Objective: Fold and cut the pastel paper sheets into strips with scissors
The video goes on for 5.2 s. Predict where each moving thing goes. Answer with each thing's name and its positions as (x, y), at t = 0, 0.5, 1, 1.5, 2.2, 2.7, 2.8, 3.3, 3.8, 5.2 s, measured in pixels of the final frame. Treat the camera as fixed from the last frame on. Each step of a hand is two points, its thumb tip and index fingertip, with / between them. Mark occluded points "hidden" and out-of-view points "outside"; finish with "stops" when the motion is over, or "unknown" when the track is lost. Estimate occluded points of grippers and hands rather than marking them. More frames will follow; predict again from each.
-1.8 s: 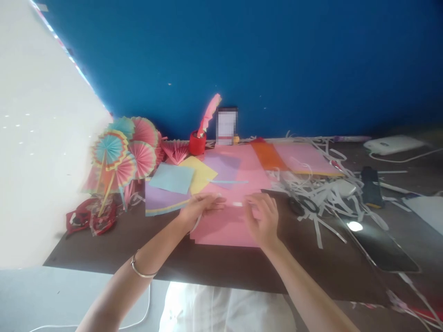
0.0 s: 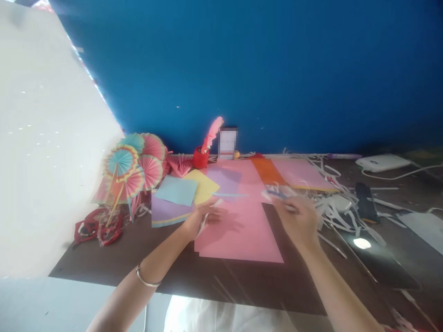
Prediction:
light blue paper strip: (211, 209) (216, 208) (226, 209) (235, 209) (237, 203) (238, 201) (237, 202) (223, 203) (221, 203) (219, 203)
left hand: (217, 208)/(219, 197) (223, 212)/(226, 201) (229, 221)/(229, 203) (225, 222)/(226, 220) (225, 223)/(226, 218) (224, 218)/(225, 223) (223, 218)/(224, 223) (221, 218)/(225, 225) (220, 221)/(222, 227) (220, 219)/(213, 230)
right hand: (272, 197)/(281, 209) (227, 204)/(226, 213) (229, 205)/(229, 212) (249, 196)/(247, 201) (235, 203)/(239, 197) (237, 201)/(241, 198) (236, 201)/(241, 196) (230, 218)/(223, 218) (228, 219)/(224, 221) (226, 218)/(222, 220)

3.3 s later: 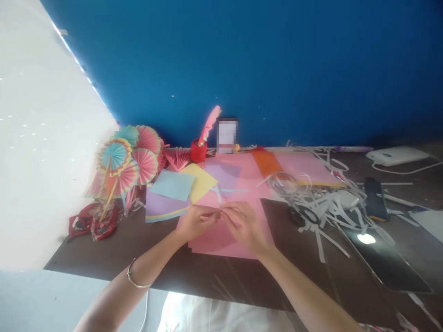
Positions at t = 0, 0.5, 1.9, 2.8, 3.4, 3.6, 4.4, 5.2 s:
light blue paper strip: (219, 198) (217, 199) (215, 199) (228, 206) (217, 214) (226, 211) (250, 201) (255, 202)
left hand: (217, 214)/(221, 221) (216, 217)/(218, 223) (216, 215)/(209, 226) (207, 215)/(209, 222) (213, 212)/(219, 220) (212, 208)/(218, 219) (181, 187)/(184, 180) (225, 173)/(221, 162)
right hand: (226, 215)/(218, 214) (224, 215)/(219, 218) (222, 215)/(218, 216) (290, 185)/(287, 184) (219, 219)/(216, 219) (229, 209)/(229, 213) (250, 195)/(251, 200) (256, 191)/(256, 197)

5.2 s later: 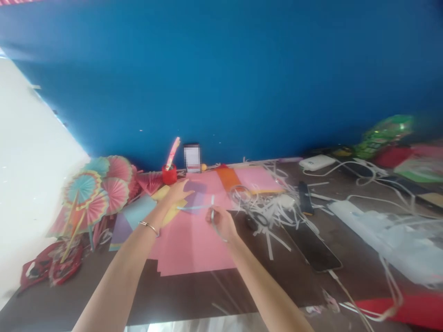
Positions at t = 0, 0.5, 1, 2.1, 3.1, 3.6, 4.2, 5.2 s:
light blue paper strip: (213, 214) (210, 215) (207, 215) (210, 228) (202, 221) stops
purple square paper sheet: (195, 194) (201, 195) (198, 187) (194, 235) (201, 246) stops
left hand: (193, 190)/(190, 181) (201, 191)/(199, 178) (192, 181)/(183, 170) (183, 207)/(186, 209) (188, 215)/(196, 211) stops

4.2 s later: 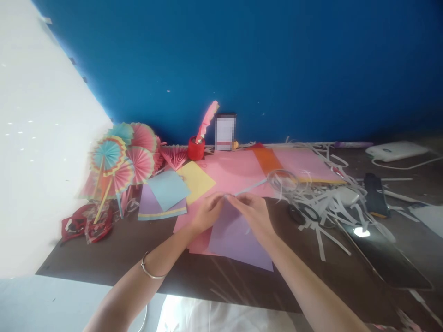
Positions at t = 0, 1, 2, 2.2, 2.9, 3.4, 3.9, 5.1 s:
light blue paper strip: (239, 207) (239, 209) (239, 208) (232, 199) (231, 195) (231, 195) (230, 194) (230, 191)
purple square paper sheet: (239, 231) (241, 232) (241, 232) (237, 230) (235, 228) (234, 228) (232, 222) (230, 220)
left hand: (224, 198)/(233, 195) (225, 199)/(235, 197) (225, 197)/(233, 198) (222, 194)/(230, 194) (220, 193)/(227, 193) (219, 191)/(224, 190) (219, 190)/(219, 188) (220, 192)/(221, 192)
right hand: (229, 194)/(235, 204) (230, 194)/(235, 205) (229, 195)/(234, 205) (230, 197)/(231, 200) (234, 197)/(235, 199) (234, 197)/(234, 199) (238, 196)/(239, 198) (243, 195)/(245, 198)

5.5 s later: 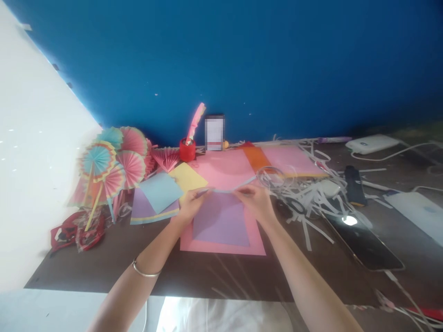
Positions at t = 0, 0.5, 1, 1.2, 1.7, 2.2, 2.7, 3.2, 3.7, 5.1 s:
left hand: (211, 191)/(213, 188) (212, 191)/(215, 187) (212, 191)/(215, 188) (209, 189)/(212, 186) (208, 190)/(210, 189) (204, 187)/(206, 191) (207, 189)/(209, 191) (213, 194)/(217, 192) (213, 195)/(213, 198) (216, 199)/(219, 197)
right hand: (235, 190)/(236, 193) (235, 190)/(236, 193) (234, 191)/(236, 192) (234, 193)/(238, 190) (232, 189)/(236, 188) (238, 186)/(236, 185) (238, 191)/(234, 187) (226, 194)/(224, 194) (229, 194)/(224, 192) (224, 196)/(224, 200)

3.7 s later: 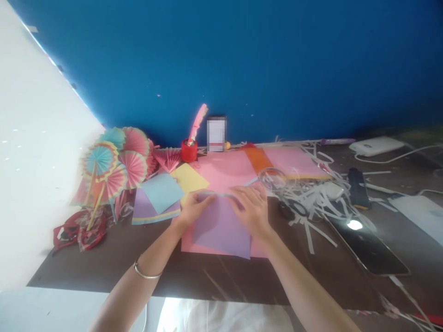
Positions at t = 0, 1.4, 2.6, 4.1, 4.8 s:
purple square paper sheet: (222, 224) (220, 227) (222, 236) (219, 219) (218, 215)
left hand: (214, 196)/(215, 200) (218, 200)/(220, 198) (216, 198)/(207, 210) (204, 187)/(196, 200) (201, 185)/(196, 198)
right hand: (230, 196)/(226, 193) (226, 198)/(226, 202) (230, 195)/(228, 196) (234, 192)/(236, 192) (239, 189)/(240, 180)

